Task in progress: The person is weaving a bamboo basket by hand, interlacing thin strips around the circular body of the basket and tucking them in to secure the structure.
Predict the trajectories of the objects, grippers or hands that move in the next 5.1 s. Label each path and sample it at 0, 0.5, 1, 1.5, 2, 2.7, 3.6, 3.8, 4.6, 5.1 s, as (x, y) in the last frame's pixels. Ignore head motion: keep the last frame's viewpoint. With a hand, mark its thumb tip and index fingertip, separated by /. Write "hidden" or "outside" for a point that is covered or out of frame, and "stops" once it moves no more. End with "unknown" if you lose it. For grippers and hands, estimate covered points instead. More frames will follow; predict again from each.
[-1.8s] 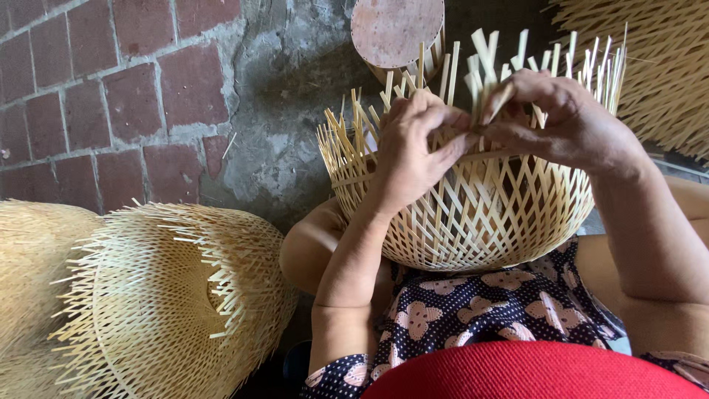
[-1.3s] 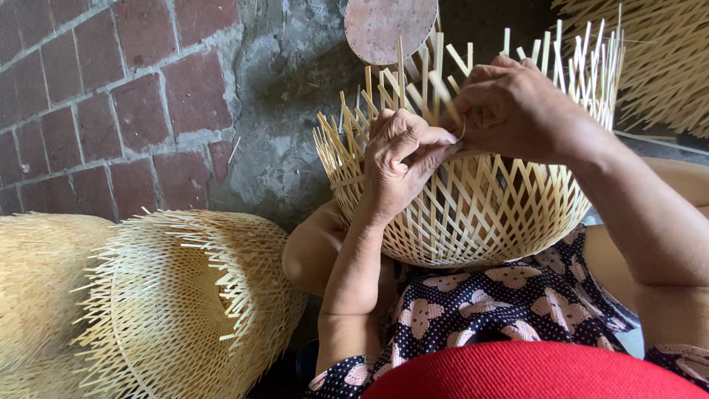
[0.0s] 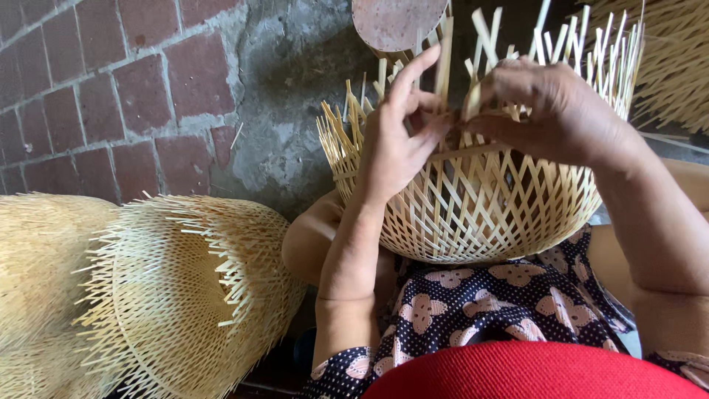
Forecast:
unfinished open-weave bamboo basket: (474, 166) (468, 165) (467, 166) (456, 166) (458, 168) (450, 169) (451, 176) (454, 172) (473, 168) (473, 166)
left hand: (448, 117)/(428, 68) (440, 121)/(430, 98) (433, 133)/(420, 131) (426, 113)/(413, 91) (408, 141)/(401, 143) (417, 131)/(400, 111) (445, 135)/(429, 100) (449, 133)/(435, 115) (410, 111)/(351, 77) (327, 143)/(328, 140)
right hand: (472, 130)/(474, 118) (460, 141)/(456, 110) (435, 149)/(434, 129) (443, 143)/(446, 125) (429, 136)/(425, 113) (451, 129)/(444, 122) (471, 134)/(454, 111) (467, 116)/(454, 86) (595, 72)/(606, 58) (655, 103)/(640, 77)

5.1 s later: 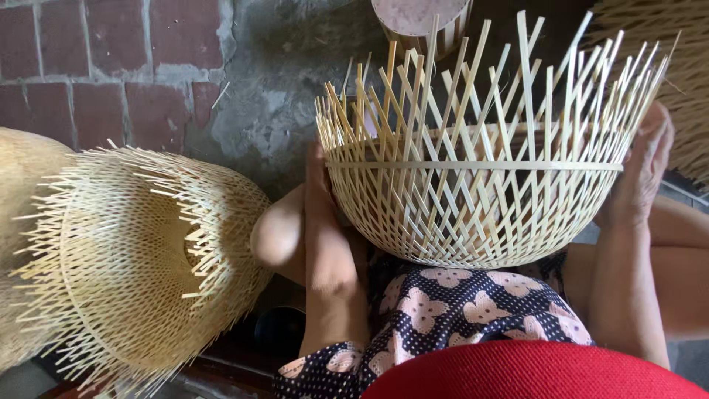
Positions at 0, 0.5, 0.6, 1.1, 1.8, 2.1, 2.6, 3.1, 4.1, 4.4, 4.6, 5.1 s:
unfinished open-weave bamboo basket: (476, 168) (474, 175) (475, 172) (499, 156) (530, 163) (516, 159) (489, 174) (477, 164) (479, 176) (473, 170) (479, 168) (469, 173)
left hand: (327, 131)/(326, 128) (334, 155)/(336, 152) (335, 154)/(336, 150) (405, 137)/(403, 130) (561, 119)/(556, 95) (583, 113)/(594, 74) (424, 168)/(385, 124) (423, 174)/(384, 122) (398, 163)/(370, 126) (389, 164)/(359, 129) (392, 165)/(361, 130) (391, 171)/(357, 134)
right hand: (665, 123)/(648, 97) (625, 103)/(591, 90) (615, 103)/(586, 102) (656, 79)/(649, 84) (617, 136)/(610, 126) (581, 122)/(589, 103) (543, 124)/(549, 103) (568, 135)/(573, 107) (610, 124)/(619, 75) (608, 117)/(627, 78) (614, 125)/(621, 77) (618, 133)/(628, 90)

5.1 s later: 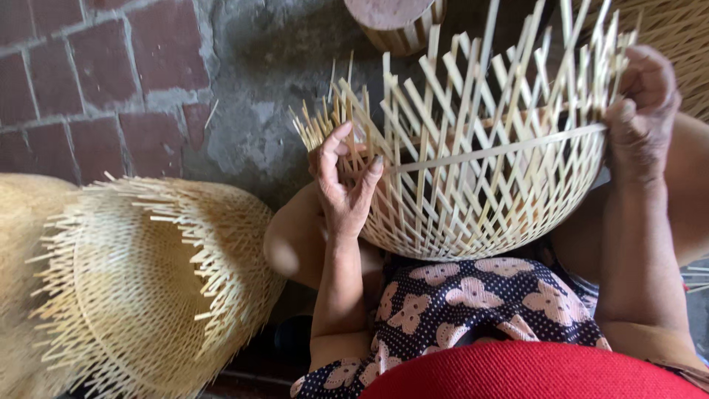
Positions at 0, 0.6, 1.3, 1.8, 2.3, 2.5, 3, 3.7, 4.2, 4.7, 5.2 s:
unfinished open-weave bamboo basket: (465, 161) (465, 159) (461, 165) (453, 169) (459, 165) (453, 169) (452, 171) (452, 177) (451, 176) (460, 166) (457, 171)
left hand: (384, 163)/(348, 127) (380, 150)/(355, 131) (443, 135)/(421, 103) (449, 128)/(428, 127) (441, 137)/(432, 129) (445, 143)/(431, 142) (451, 141)/(430, 138) (445, 137)/(429, 138) (434, 134)/(424, 132) (428, 140)/(426, 131) (431, 126)/(422, 104)
right hand: (615, 110)/(624, 64) (659, 72)/(665, 54) (466, 138)/(461, 86) (458, 112)/(472, 109) (476, 129)/(471, 96) (467, 127)/(467, 108) (441, 144)/(427, 103) (456, 130)/(448, 120) (453, 133)/(450, 124) (452, 127)/(452, 102) (448, 125)/(444, 100)

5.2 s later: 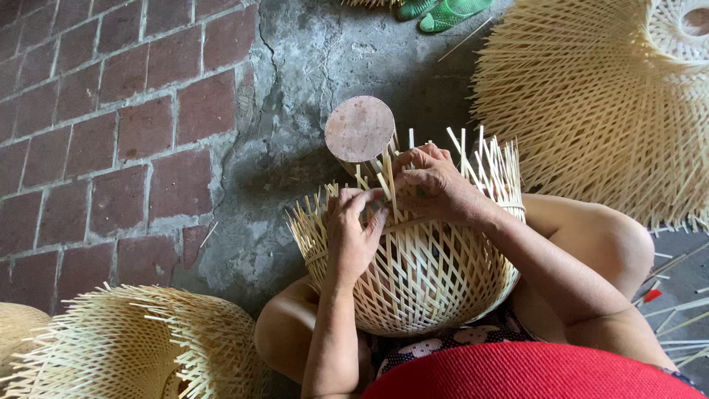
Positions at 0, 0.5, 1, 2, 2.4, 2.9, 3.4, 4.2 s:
left hand: (388, 210)/(380, 195) (389, 213)/(377, 207) (395, 214)/(383, 206) (389, 213)/(378, 214) (391, 215)/(382, 217) (382, 209)/(373, 205) (376, 201)/(369, 195) (350, 218)/(338, 207)
right hand: (399, 209)/(393, 192) (395, 208)/(392, 179) (401, 196)/(401, 183) (392, 227)/(384, 197) (399, 225)/(393, 200) (397, 212)/(406, 202) (397, 202)/(397, 171) (491, 215)/(497, 209)

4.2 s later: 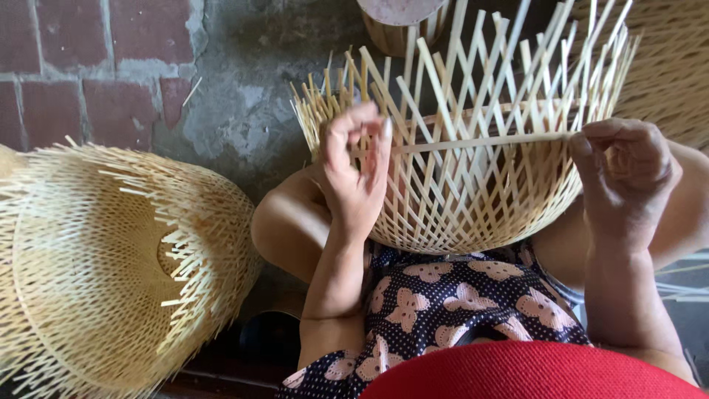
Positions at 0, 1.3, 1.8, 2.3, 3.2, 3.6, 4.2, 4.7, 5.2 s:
unfinished open-weave bamboo basket: (460, 150) (471, 146) (479, 139) (484, 142) (477, 149) (486, 148) (478, 151) stops
left hand: (387, 123)/(372, 106) (413, 135)/(408, 120) (450, 208)/(442, 179) (446, 156)/(445, 144) (474, 122)/(462, 113) (464, 130)/(455, 122) (455, 108)/(454, 98) (446, 135)/(448, 134) (437, 109)/(433, 96)
right hand: (573, 144)/(588, 137) (514, 163)/(524, 166) (542, 147)/(554, 157) (533, 118)/(537, 108) (491, 121)/(491, 106) (459, 104)/(464, 99) (469, 115)/(477, 105) (440, 125)/(456, 102) (469, 124)/(468, 101)

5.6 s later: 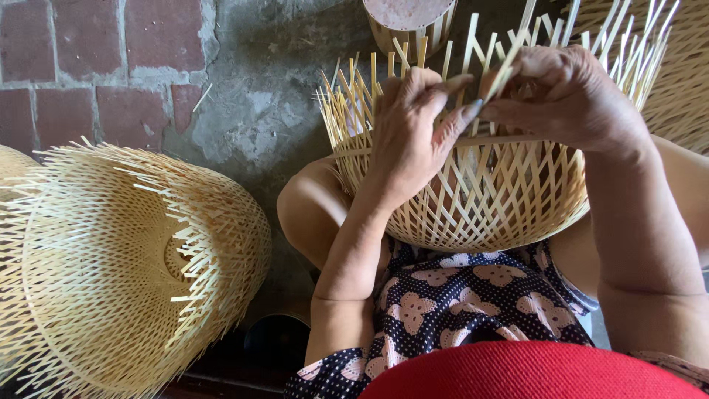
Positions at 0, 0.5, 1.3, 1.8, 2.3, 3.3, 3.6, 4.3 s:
unfinished open-weave bamboo basket: (481, 150) (484, 148) (483, 147) (480, 146) (473, 148) (471, 140) (474, 134) (481, 133)
left hand: (473, 112)/(459, 81) (456, 117)/(449, 118) (434, 120)/(416, 100) (375, 170)/(365, 158) (312, 137)/(309, 128) (311, 139)/(313, 129) (419, 186)/(407, 186) (462, 201)/(449, 210)
right hand: (499, 109)/(489, 88) (484, 97)/(475, 62) (485, 99)/(497, 81) (538, 102)/(556, 89) (612, 135)/(609, 104) (621, 111)/(602, 91) (637, 102)/(644, 75) (643, 104)/(634, 64)

